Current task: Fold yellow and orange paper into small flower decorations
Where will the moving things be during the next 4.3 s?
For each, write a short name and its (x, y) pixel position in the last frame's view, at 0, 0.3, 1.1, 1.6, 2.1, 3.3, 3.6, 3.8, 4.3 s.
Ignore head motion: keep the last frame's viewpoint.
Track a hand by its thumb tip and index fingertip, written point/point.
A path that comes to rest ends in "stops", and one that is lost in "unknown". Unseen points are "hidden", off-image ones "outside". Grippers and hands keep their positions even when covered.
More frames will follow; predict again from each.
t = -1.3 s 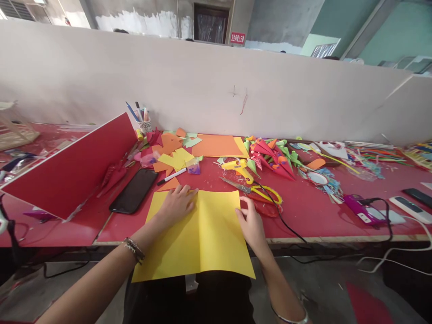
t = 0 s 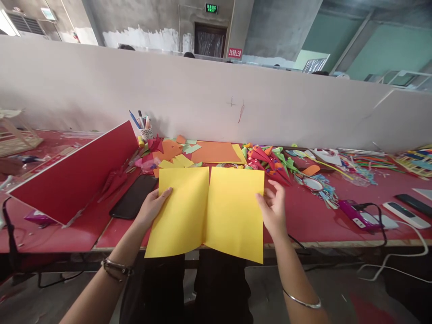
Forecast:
yellow paper half-sheet: (180, 212) (177, 205) (173, 209) (171, 209) (166, 201) (156, 191) (171, 184) (202, 203) (200, 219)
yellow paper half-sheet: (236, 213) (228, 206) (228, 208) (228, 221) (232, 213) (211, 150) (218, 152) stops
left hand: (173, 191)/(175, 192) (163, 189)/(161, 197) (156, 189)/(155, 198) (154, 189)/(153, 200) (146, 187)/(140, 202) (138, 196)/(142, 202) (152, 193)/(157, 200) (173, 214)/(186, 211) (186, 238)/(193, 236)
right hand: (258, 194)/(268, 180) (245, 200)/(239, 201) (249, 200)/(243, 206) (245, 200)/(239, 206) (254, 200)/(250, 201) (217, 150)/(215, 145) (223, 157)/(217, 143) (224, 199)/(217, 179) (224, 224)/(218, 226)

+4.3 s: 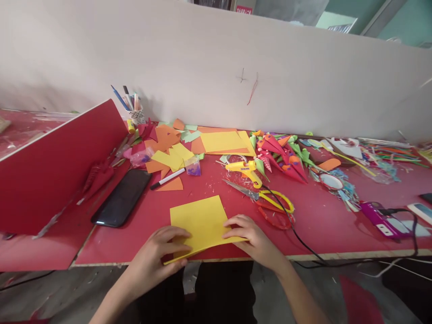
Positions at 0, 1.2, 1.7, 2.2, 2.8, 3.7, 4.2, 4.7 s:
yellow paper half-sheet: (201, 229) (199, 223) (198, 220) (199, 222) (200, 223) (199, 223) (207, 211) (206, 211)
left hand: (185, 254)/(193, 250) (174, 234)/(170, 230) (214, 233)/(220, 217) (203, 239)/(212, 220) (181, 250)/(192, 224) (187, 250)/(199, 232) (191, 217)/(191, 202) (203, 208)/(208, 207)
right hand: (231, 236)/(224, 238) (224, 220)/(231, 232) (224, 220)/(229, 230) (226, 219)/(230, 228) (227, 218)/(230, 227) (227, 218)/(230, 227) (220, 216)/(212, 213) (220, 205)/(213, 195)

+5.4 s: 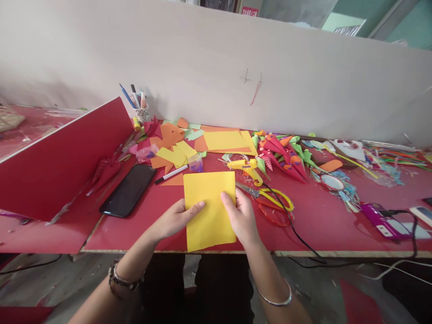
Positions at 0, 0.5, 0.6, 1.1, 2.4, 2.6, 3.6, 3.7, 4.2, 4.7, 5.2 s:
yellow paper half-sheet: (210, 210) (212, 208) (211, 207) (212, 211) (216, 231) (216, 231) (209, 216) (210, 214) (218, 242) (226, 284) (206, 249)
left hand: (205, 203)/(212, 204) (210, 225)/(214, 228) (209, 224)/(209, 231) (207, 223)/(197, 237) (204, 198)/(198, 211) (204, 199)/(197, 211) (193, 192)/(190, 201) (192, 193)/(188, 202) (215, 211)/(210, 218) (227, 252)/(219, 254) (203, 231)/(201, 229)
right hand: (223, 194)/(219, 194) (228, 191)/(227, 183) (229, 190)/(237, 171) (213, 186)/(208, 179) (210, 190)/(215, 201) (210, 191)/(215, 201) (222, 188)/(222, 181) (224, 189)/(222, 183) (229, 211)/(226, 215) (228, 239)/(229, 239) (221, 222)/(213, 220)

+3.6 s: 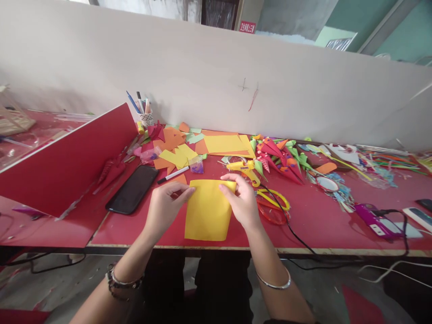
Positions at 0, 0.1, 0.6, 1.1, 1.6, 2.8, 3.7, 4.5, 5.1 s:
yellow paper half-sheet: (209, 211) (210, 209) (217, 232) (225, 271) (206, 243) (206, 246) (207, 243) (206, 243) (206, 247)
left hand: (195, 189)/(191, 197) (194, 190)/(190, 198) (215, 204)/(210, 211) (226, 242)/(218, 246) (203, 226)/(201, 225) (204, 225)/(202, 226) (204, 224)/(200, 227) (204, 225)/(203, 223) (203, 226)/(204, 224)
right hand: (221, 185)/(222, 179) (223, 186)/(222, 181) (227, 204)/(224, 209) (226, 228)/(228, 230) (220, 217)/(213, 216) (226, 211)/(227, 222) (223, 213)/(222, 223) (223, 214)/(226, 225) (222, 215)/(229, 227)

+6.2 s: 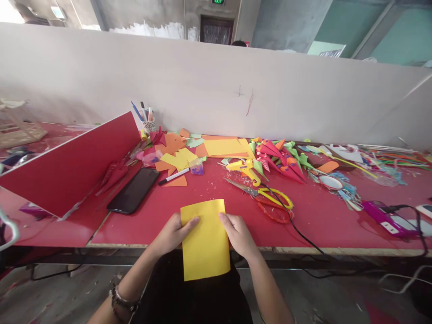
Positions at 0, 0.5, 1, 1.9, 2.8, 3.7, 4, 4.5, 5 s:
yellow paper half-sheet: (205, 240) (212, 251) (213, 204) (186, 202) (189, 211) (195, 212) (203, 216) (192, 214) (199, 222)
left hand: (199, 218)/(202, 222) (198, 220)/(205, 210) (204, 183)/(197, 191) (176, 179)/(167, 187) (183, 188)/(179, 196) (178, 196)/(171, 207) (189, 199)/(179, 211) (169, 196)/(160, 207) (194, 202)/(186, 210)
right hand: (220, 214)/(225, 230) (209, 218)/(219, 232) (207, 185)/(208, 190) (220, 181)/(221, 187) (201, 190)/(204, 196) (196, 190)/(194, 193) (199, 198)/(199, 204) (236, 184)/(232, 187) (199, 204)/(203, 209)

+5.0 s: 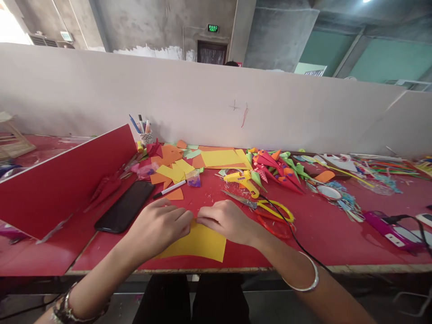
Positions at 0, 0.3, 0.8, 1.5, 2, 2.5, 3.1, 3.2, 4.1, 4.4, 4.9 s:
yellow paper half-sheet: (196, 241) (213, 232) (214, 245) (201, 241) (204, 219) (209, 240) (206, 230) (205, 226) (212, 242) (211, 244) (217, 253)
left hand: (190, 218)/(182, 227) (158, 206)/(158, 212) (197, 219)/(184, 232) (183, 212)/(168, 227) (192, 214)/(187, 228) (213, 235)/(200, 239) (190, 214)/(187, 227) (184, 208)/(181, 222) (202, 221)/(206, 210) stops
right hand: (196, 221)/(201, 226) (219, 213)/(221, 222) (209, 219)/(210, 228) (223, 215)/(220, 210) (214, 218)/(219, 207) (196, 255)/(205, 233) (221, 210)/(219, 218) (226, 205)/(226, 216) (238, 218)/(239, 205) (239, 224)/(235, 213) (254, 230)/(251, 225)

